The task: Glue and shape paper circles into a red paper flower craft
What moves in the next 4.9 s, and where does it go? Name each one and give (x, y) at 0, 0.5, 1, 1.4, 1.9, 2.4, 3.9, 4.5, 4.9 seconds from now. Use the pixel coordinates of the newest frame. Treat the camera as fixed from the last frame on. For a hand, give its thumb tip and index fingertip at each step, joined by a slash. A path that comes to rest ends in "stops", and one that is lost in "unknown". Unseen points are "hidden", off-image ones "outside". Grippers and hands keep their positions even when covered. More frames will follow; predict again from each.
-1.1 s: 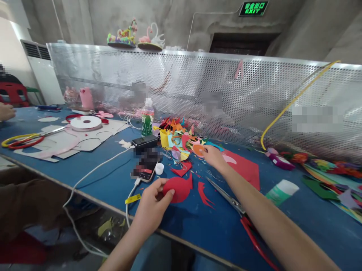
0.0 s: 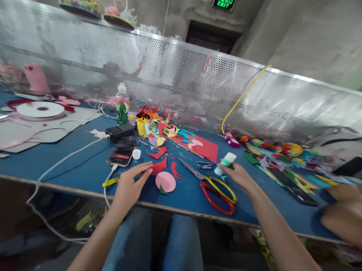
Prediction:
red paper circle: (156, 169) (147, 185) (148, 186) (148, 185) (153, 174) (169, 180) (162, 179) (167, 180) (168, 179)
green and white glue stick: (225, 163) (236, 162) (237, 162) (237, 160) (242, 162) (217, 161) (172, 174) (176, 168) (188, 161)
left hand: (151, 169)/(153, 165) (147, 193)/(152, 190) (148, 195)/(149, 191) (148, 189)/(149, 189) (158, 175)/(161, 172) (171, 185)/(173, 181) (164, 184)/(173, 178) (164, 184)/(171, 179) (163, 180)/(170, 179)
right hand: (220, 162)/(221, 160) (228, 161)/(229, 158) (229, 162)/(231, 159) (231, 159)/(236, 155) (235, 159)/(247, 156) (217, 158)/(220, 151) (173, 179)/(175, 164) (173, 174)/(174, 159) (182, 167)/(188, 154)

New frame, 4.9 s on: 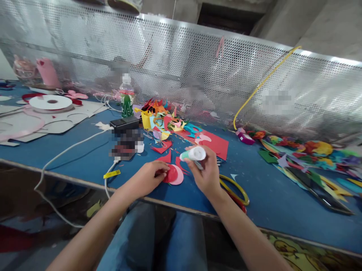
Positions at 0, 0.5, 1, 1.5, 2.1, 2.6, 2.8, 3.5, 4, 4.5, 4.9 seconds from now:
red paper circle: (170, 174) (172, 175) (174, 172) (176, 175) (181, 172) (185, 177) (184, 178) (182, 177) (180, 176) (179, 175) (169, 166)
green and white glue stick: (192, 155) (200, 153) (205, 153) (207, 153) (212, 152) (216, 151) stops
left hand: (165, 174)/(173, 174) (170, 173)/(177, 174) (178, 196)/(180, 183) (170, 199)/(176, 172) (175, 178)/(177, 177) (185, 189)/(184, 178) (180, 188)/(180, 183) (181, 191)/(180, 188) (173, 182)/(179, 186) (175, 185)/(179, 182) (166, 160)/(168, 157)
right hand: (186, 162)/(193, 148) (195, 159)/(206, 145) (199, 158)/(212, 144) (200, 158)/(214, 144) (206, 157)/(222, 145) (210, 156)/(226, 145) stops

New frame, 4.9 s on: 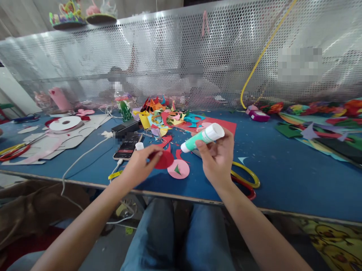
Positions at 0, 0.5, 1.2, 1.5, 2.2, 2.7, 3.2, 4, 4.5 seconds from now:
red paper circle: (163, 160) (152, 160) stops
stacked pink and orange paper circles: (179, 169) (182, 167) (183, 167) (182, 164) (178, 172) (176, 170) (174, 173) (168, 172) (168, 172)
green and white glue stick: (202, 139) (203, 137) (204, 137) (204, 137) (208, 135) stops
left hand: (160, 154)/(164, 152) (182, 176)/(183, 176) (178, 180)/(181, 171) (178, 171)/(182, 172) (173, 179)/(176, 177) (177, 179)/(179, 175) (169, 179)/(178, 176) (173, 184)/(173, 172) (170, 182)/(172, 176)
right hand: (198, 142)/(210, 130) (197, 144)/(212, 129) (198, 142)/(213, 128) (199, 142)/(214, 128) (203, 139)/(218, 127) stops

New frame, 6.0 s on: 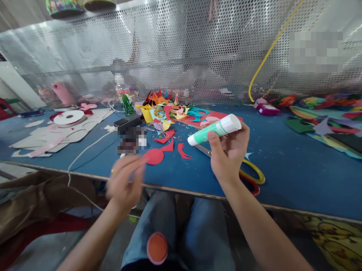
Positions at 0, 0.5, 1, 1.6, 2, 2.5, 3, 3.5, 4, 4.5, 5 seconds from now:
stacked pink and orange paper circles: (157, 248) (162, 248) (166, 247) (170, 180) (168, 178) (167, 178) (174, 174) (175, 174) stops
right hand: (209, 133)/(225, 123) (206, 135)/(223, 123) (211, 132)/(229, 123) (213, 132)/(228, 123) stops

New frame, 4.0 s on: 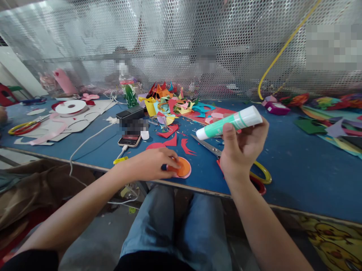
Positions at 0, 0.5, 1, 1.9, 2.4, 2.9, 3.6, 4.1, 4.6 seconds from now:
stacked pink and orange paper circles: (182, 168) (181, 166) (181, 165) (177, 161) (169, 161) (168, 163) (169, 162) (171, 160) (178, 158)
green and white glue stick: (228, 123) (228, 124) (228, 124) (219, 125) (205, 160) (199, 161) (201, 162) (204, 156) (238, 152)
left hand: (174, 172)/(181, 172) (185, 174)/(179, 171) (188, 172)/(178, 171) (192, 171)/(191, 174) (181, 167)/(186, 169) (182, 167)/(186, 169) (182, 167)/(186, 170) (182, 167)/(185, 169) (190, 169)/(181, 169)
right hand: (228, 124)/(241, 120) (227, 125)/(241, 118) (226, 126)/(242, 119) (217, 127)/(233, 116) (201, 165)/(208, 148) (194, 167)/(201, 149) (196, 171)/(200, 151) (200, 165)/(203, 145) (231, 155)/(251, 143)

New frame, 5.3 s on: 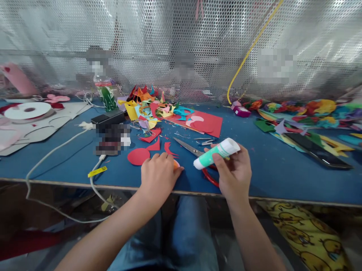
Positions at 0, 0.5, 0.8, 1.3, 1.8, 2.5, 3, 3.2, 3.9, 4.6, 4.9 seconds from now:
red paper circle: (139, 157) (139, 157) (139, 157) (139, 157) (139, 157) (139, 157) (139, 157) (139, 157) (139, 157) (143, 158) (145, 172)
stacked pink and orange paper circles: (176, 164) (169, 169) (172, 169) (175, 176) stops
left hand: (182, 165)/(169, 166) (168, 180)/(172, 170) (169, 172)/(172, 171) (176, 165)/(176, 176) (173, 171)/(174, 168) (172, 169)/(173, 170) (168, 175)/(174, 170) (170, 172)/(172, 171) (170, 160)/(172, 167) (148, 164)/(144, 151) (147, 186)/(147, 160)
right hand: (214, 154)/(224, 142) (218, 152)/(227, 141) (219, 152)/(227, 141) (220, 152)/(230, 141) (219, 153)/(229, 141) (219, 153)/(229, 142) (220, 153)/(230, 142) stops

